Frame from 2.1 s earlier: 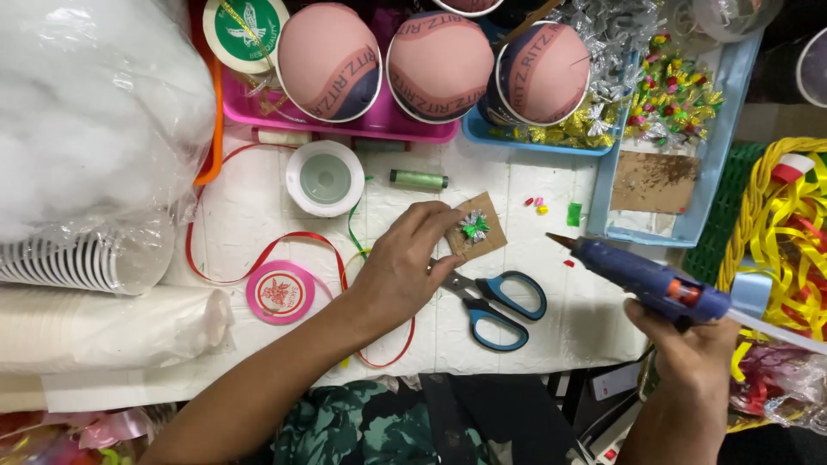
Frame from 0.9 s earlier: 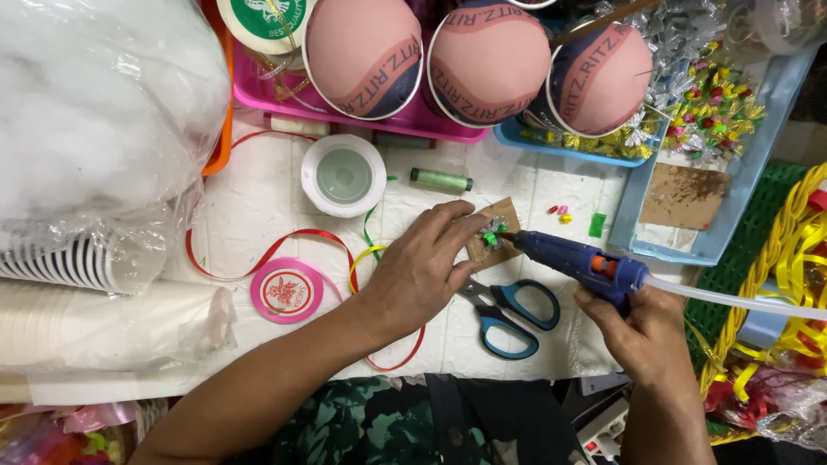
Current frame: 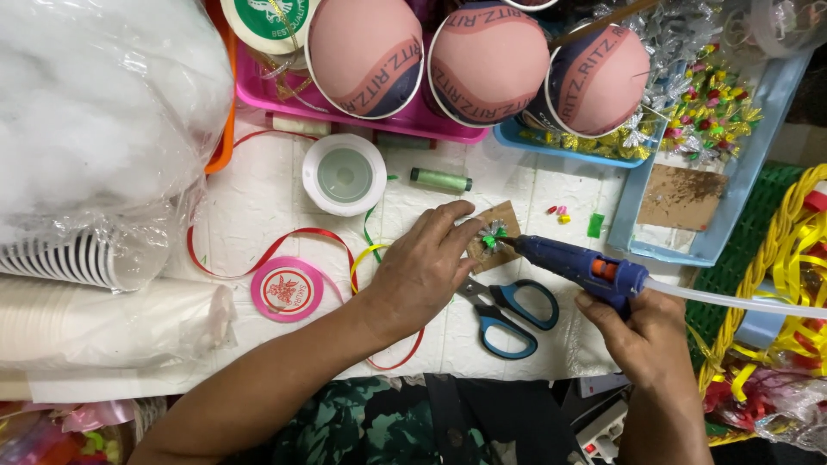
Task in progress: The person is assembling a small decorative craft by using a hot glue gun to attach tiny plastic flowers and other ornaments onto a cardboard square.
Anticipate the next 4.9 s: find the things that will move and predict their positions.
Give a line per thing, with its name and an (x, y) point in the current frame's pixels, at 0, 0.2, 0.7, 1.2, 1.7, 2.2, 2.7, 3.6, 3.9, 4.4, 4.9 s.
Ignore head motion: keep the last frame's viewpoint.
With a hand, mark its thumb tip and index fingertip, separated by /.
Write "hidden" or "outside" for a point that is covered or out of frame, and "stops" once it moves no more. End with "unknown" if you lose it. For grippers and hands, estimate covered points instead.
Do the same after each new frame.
blue hot glue gun: (584, 267) (581, 267) (639, 272) (745, 279) (736, 276) (737, 279) (683, 279) (623, 297) (619, 292) (616, 288) (611, 290)
cardboard square with silver and green flower: (492, 236) (493, 236) (500, 238) hidden hidden hidden (512, 236) stops
tiny yellow flower bud: (563, 218) (563, 218) (563, 218) (563, 218) (556, 224) (548, 231) (537, 239) (508, 250) stops
left hand: (471, 256)/(484, 214) (470, 256)/(483, 214) (483, 254)/(494, 221) (514, 243)/(532, 209) (560, 213)/(560, 221) (575, 200)/(571, 207) (538, 235)/(543, 225) (502, 247)/(508, 239) stops
right hand: (583, 300)/(584, 298) (580, 300)/(579, 296) (630, 308)/(629, 295) (716, 313)/(719, 309) (709, 308)/(713, 312) (711, 312)/(714, 310) (666, 313)/(665, 296) (607, 326)/(624, 304) (609, 324)/(621, 295) (608, 316)/(614, 301) (604, 319)/(609, 301)

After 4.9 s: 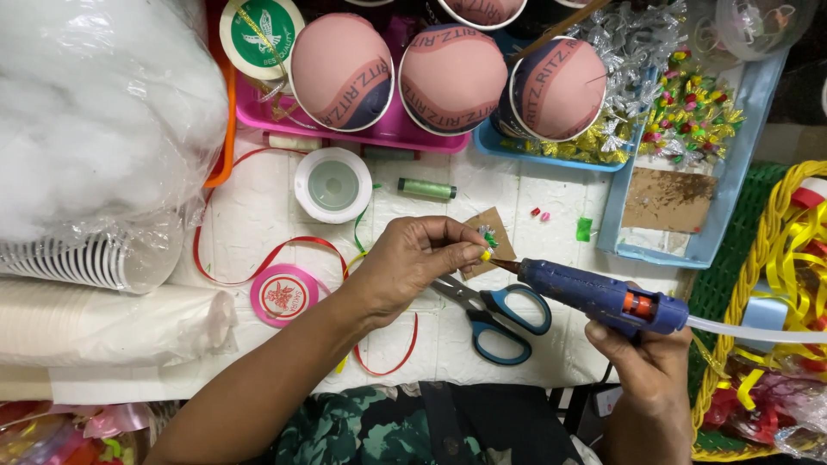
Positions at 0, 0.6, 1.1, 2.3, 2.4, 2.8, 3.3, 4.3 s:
blue hot glue gun: (598, 297) (600, 297) (603, 294) (679, 288) (681, 289) (687, 293) (685, 292) (673, 288)
left hand: (479, 252)/(485, 246) (483, 254)/(488, 245) (484, 254)/(489, 248) (473, 234)/(479, 232) (474, 235)/(482, 229) (473, 240)/(483, 238) (477, 238)/(482, 237) (476, 242)/(476, 239)
right hand: (592, 326)/(596, 308) (595, 328)/(599, 313) (597, 322)/(603, 310) (658, 313)/(665, 304) (662, 313)/(667, 306) (666, 315)/(666, 309) (662, 316)/(662, 310) (653, 313)/(657, 306)

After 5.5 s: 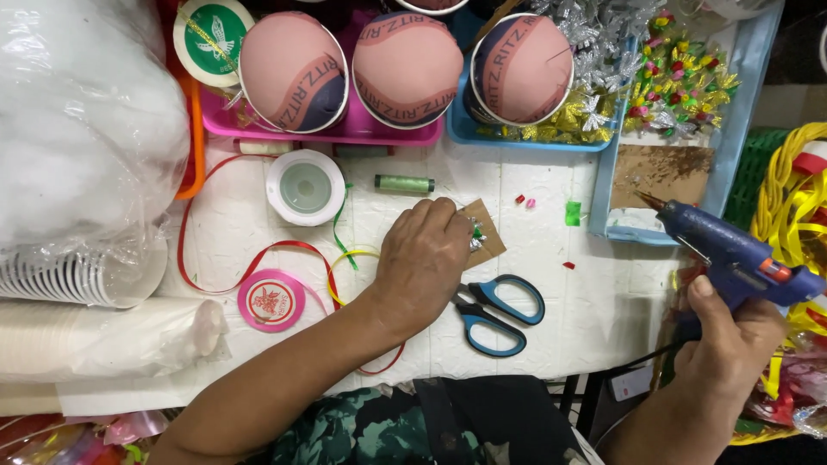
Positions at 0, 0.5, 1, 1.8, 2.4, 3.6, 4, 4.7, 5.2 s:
blue hot glue gun: (733, 253) (722, 248) (713, 247) (709, 251) (704, 248) (699, 251) (661, 253) (669, 248) (662, 237)
tiny red flower bud: (519, 199) (519, 199) (519, 199) (519, 199) (519, 199) (534, 215) hidden hidden hidden
left hand: (449, 230)/(459, 235) (459, 237)/(462, 233) (463, 262)/(447, 225) (459, 232)/(458, 240) (462, 229)/(456, 237) (527, 213)/(530, 213) (488, 238)/(482, 238) (473, 277)/(467, 285) (466, 268)/(465, 262)
right hand: (698, 279)/(702, 274) (691, 270)/(690, 267) (684, 272)/(686, 267) (678, 274)/(678, 273) (676, 274)/(676, 272) (674, 280)/(675, 276) (640, 281)/(640, 268) (644, 275)/(647, 264) (641, 265)/(642, 261)

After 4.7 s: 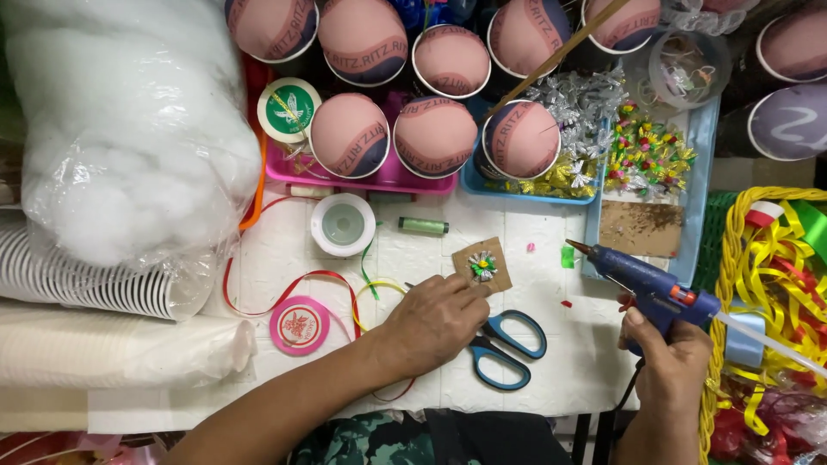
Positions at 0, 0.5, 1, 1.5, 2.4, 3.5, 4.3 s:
blue hot glue gun: (650, 288) (643, 279) (639, 275) (642, 275) (641, 273) (642, 274) (630, 263)
left hand: (479, 307)/(474, 315) (473, 300)/(473, 295) (473, 307)/(468, 306) (472, 307)/(470, 305) (478, 294)/(473, 291) (461, 274)/(459, 270) (462, 273)/(460, 272)
right hand: (631, 312)/(633, 303) (627, 304)/(629, 301) (623, 301)/(621, 296) (625, 300)/(621, 300) (626, 298)/(622, 297) (624, 298)/(621, 295) (613, 288)/(609, 294)

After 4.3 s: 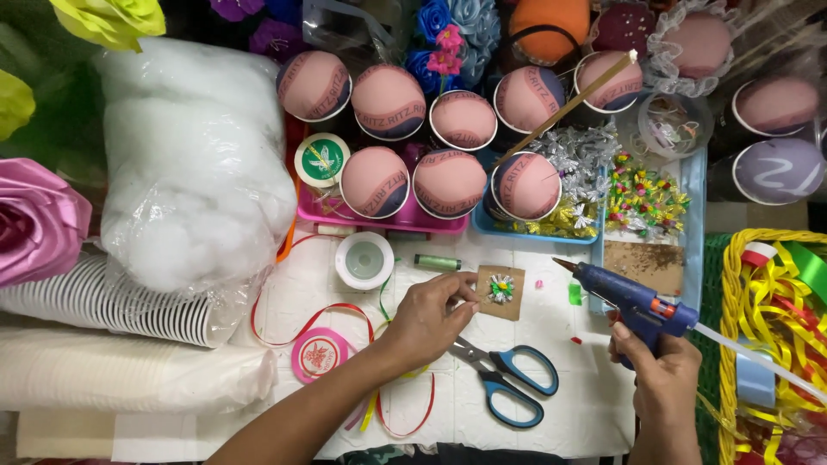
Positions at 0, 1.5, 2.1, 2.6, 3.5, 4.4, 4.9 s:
blue hot glue gun: (633, 301) (581, 336) (554, 329) (553, 329) (548, 328) (553, 329) (555, 330)
left hand: (473, 307)/(471, 306) (486, 291)/(489, 287) (486, 287)/(486, 288) (484, 288)/(486, 285) (485, 289)/(486, 286) (489, 295)/(491, 291) (488, 293)/(489, 292)
right hand: (618, 325)/(616, 331) (578, 361)/(592, 356) (556, 352)/(572, 350) (554, 349)/(574, 349) (552, 345)/(561, 330) (552, 347)/(571, 348) (553, 350)/(573, 355)

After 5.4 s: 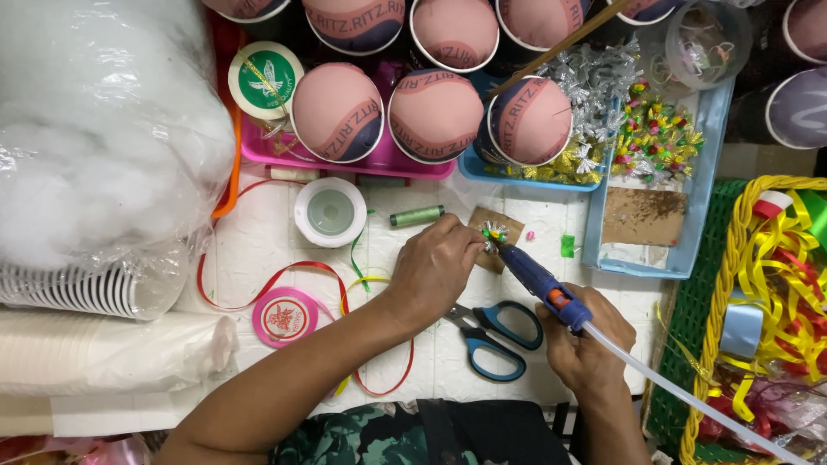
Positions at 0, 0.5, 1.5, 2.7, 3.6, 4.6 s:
blue hot glue gun: (544, 284) (544, 283) (553, 288) (571, 288) (588, 287) (705, 256)
green thread spool: (416, 216) (416, 216) (416, 215) (408, 201) stops
left hand: (477, 246)/(478, 242) (477, 248)/(478, 243) (478, 238)/(481, 233) (459, 246)/(456, 242) (481, 242)/(475, 244) (492, 244)/(478, 237)
right hand: (543, 304)/(558, 292) (543, 305)/(561, 304) (551, 308)/(564, 303) (564, 313)/(578, 304) (576, 310)/(590, 299) (690, 286)/(703, 274)

